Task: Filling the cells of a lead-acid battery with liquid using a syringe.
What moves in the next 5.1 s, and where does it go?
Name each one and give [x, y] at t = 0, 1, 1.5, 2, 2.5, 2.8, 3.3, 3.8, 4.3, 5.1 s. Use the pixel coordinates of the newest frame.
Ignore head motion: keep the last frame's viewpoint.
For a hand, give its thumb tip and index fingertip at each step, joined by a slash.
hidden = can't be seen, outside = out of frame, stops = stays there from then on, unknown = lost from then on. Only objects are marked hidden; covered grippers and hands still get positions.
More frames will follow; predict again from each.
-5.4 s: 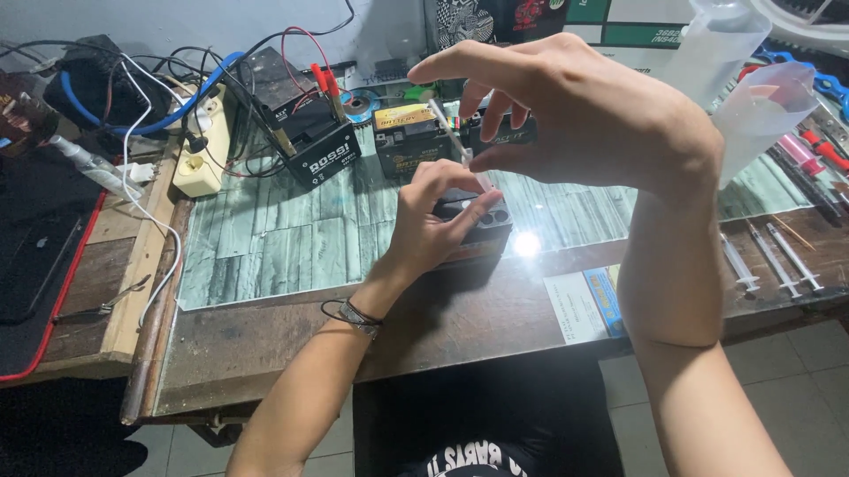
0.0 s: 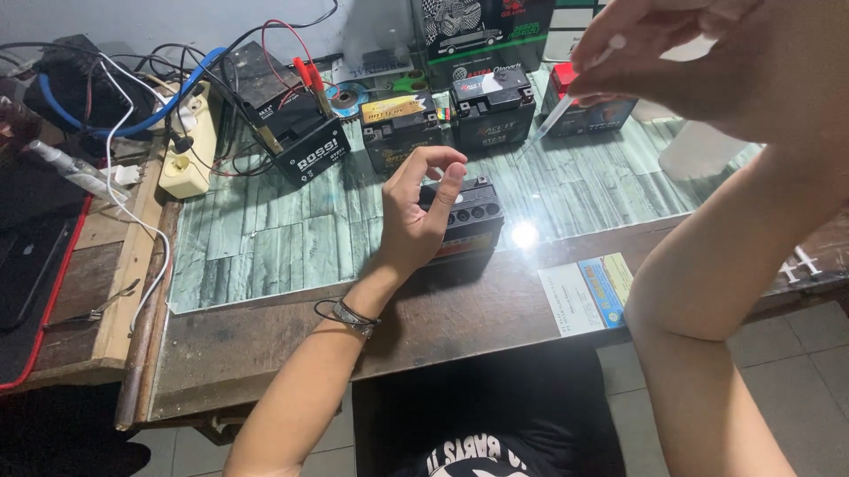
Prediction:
thin clear syringe with white plunger: [570, 97] [493, 155] [493, 168] [494, 174] stops
tall translucent plastic measuring cup: [700, 148] [700, 148] [700, 148] [700, 148] [700, 148] [734, 118] [704, 120] [639, 125] [589, 131] [561, 134]
left hand: [457, 170]/[464, 166] [493, 194]/[484, 169] [492, 196]/[490, 184] [497, 203]/[492, 193] [496, 196]/[500, 189] stops
right hand: [562, 97]/[573, 77] [491, 141]/[506, 143] [488, 158]/[486, 151] [495, 174]/[489, 150] [721, 26]/outside [689, 96]/outside [671, 101]/[817, 41] [602, 113]/[721, 38] [550, 115]/[657, 41] [511, 133]/[613, 41]

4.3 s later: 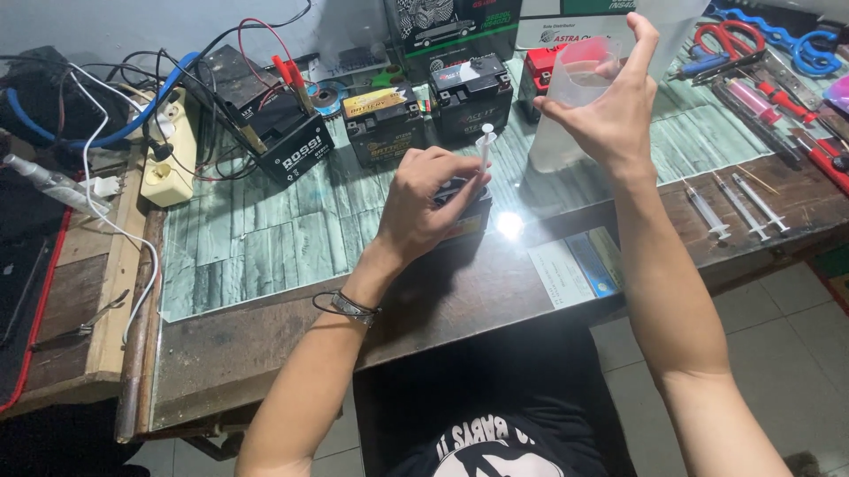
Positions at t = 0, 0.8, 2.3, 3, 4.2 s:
tall translucent plastic measuring cup: [569, 106] [543, 109] [547, 81] stops
right hand: [530, 97]/[625, 19] [494, 116]/[584, 20] [477, 153]/[481, 121] [479, 164]/[479, 137] [478, 149]/[495, 96]

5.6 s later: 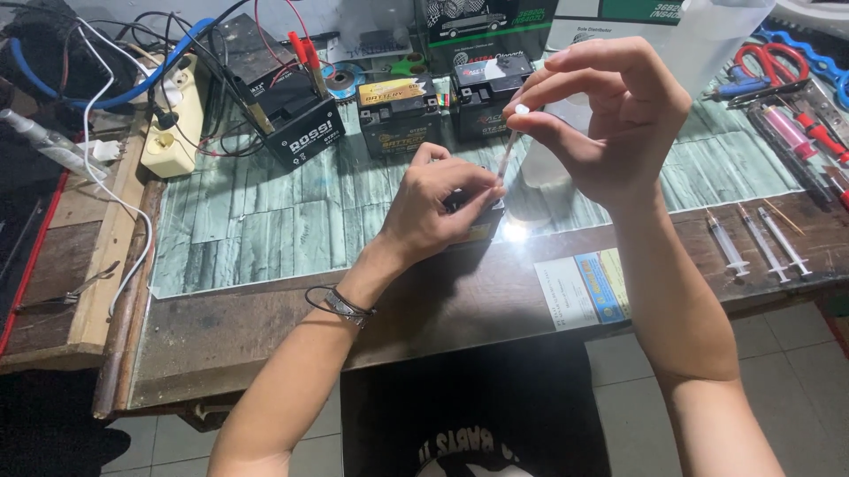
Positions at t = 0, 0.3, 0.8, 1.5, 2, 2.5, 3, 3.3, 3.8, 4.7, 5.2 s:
thin clear syringe with white plunger: [508, 152] [508, 150] [511, 143] [498, 141] [500, 138] [511, 140] [511, 142] [519, 135] [578, 99] [678, 37] [676, 41]
left hand: [502, 194]/[501, 190] [503, 194]/[501, 190] [504, 195]/[501, 191] [495, 190]/[487, 173] [500, 188]/[499, 172] [501, 192]/[497, 184] [501, 192]/[498, 183] [495, 179]/[494, 170] [439, 145]/[466, 141] [447, 146]/[469, 145] [448, 146]/[470, 147]
right hand: [506, 121]/[554, 71] [504, 112]/[558, 60] [509, 103]/[569, 45] [465, 165]/[525, 70] [477, 165]/[541, 60] [489, 164]/[538, 63] [487, 167]/[538, 57] [493, 161]/[545, 50] [561, 99]/outside outside [697, 3]/outside

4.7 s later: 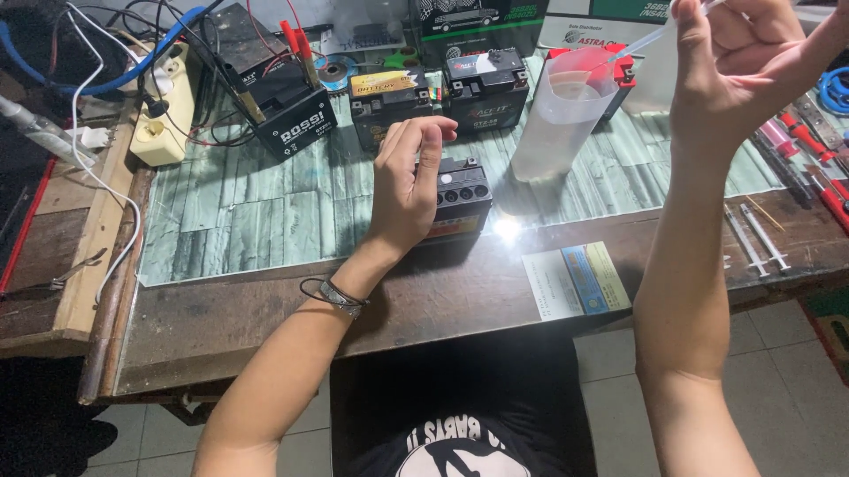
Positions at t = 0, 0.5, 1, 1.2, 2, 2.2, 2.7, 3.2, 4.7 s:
thin clear syringe with white plunger: [663, 32] [658, 33] [656, 34] [655, 34] [652, 41] [662, 35] [692, 27] [578, 91] [505, 139]
left hand: [435, 133]/[458, 135] [436, 134]/[458, 136] [437, 133]/[459, 136] [438, 135]/[458, 136] [439, 135]/[459, 137] [439, 135]/[458, 136] [436, 134]/[456, 134] [434, 134]/[455, 134] [470, 152]/[473, 146]
right hand: outside outside outside outside outside/[699, 25] outside/[727, 13] outside [601, 64]/[645, 52] [503, 121]/[516, 90]

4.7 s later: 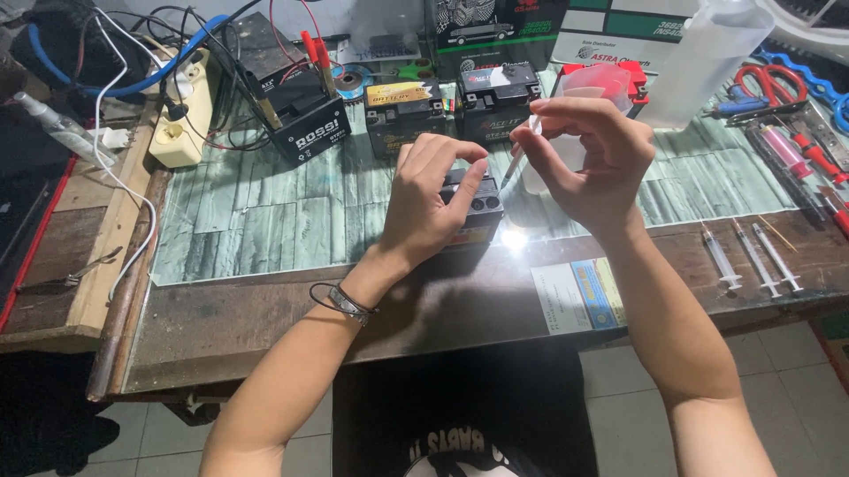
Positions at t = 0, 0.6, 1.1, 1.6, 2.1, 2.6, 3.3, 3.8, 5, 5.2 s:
thin clear syringe with white plunger: [520, 152] [513, 156] [509, 158] [508, 164] [502, 168] stops
left hand: [485, 163]/[488, 158] [506, 178]/[509, 170] [513, 183]/[506, 181] [510, 184]/[509, 175] [511, 189]/[506, 187] [512, 192]/[504, 193] [512, 191]/[502, 196] [512, 193]/[499, 198] [511, 200]/[502, 193] [509, 201]/[500, 195]
right hand: [519, 134]/[534, 105] [507, 147]/[512, 122] [504, 153]/[507, 131] [511, 152]/[508, 125] [506, 158]/[501, 137] [504, 156]/[498, 144] [502, 156]/[497, 148] [502, 158]/[497, 148] [502, 153]/[508, 149] [502, 155]/[506, 149]

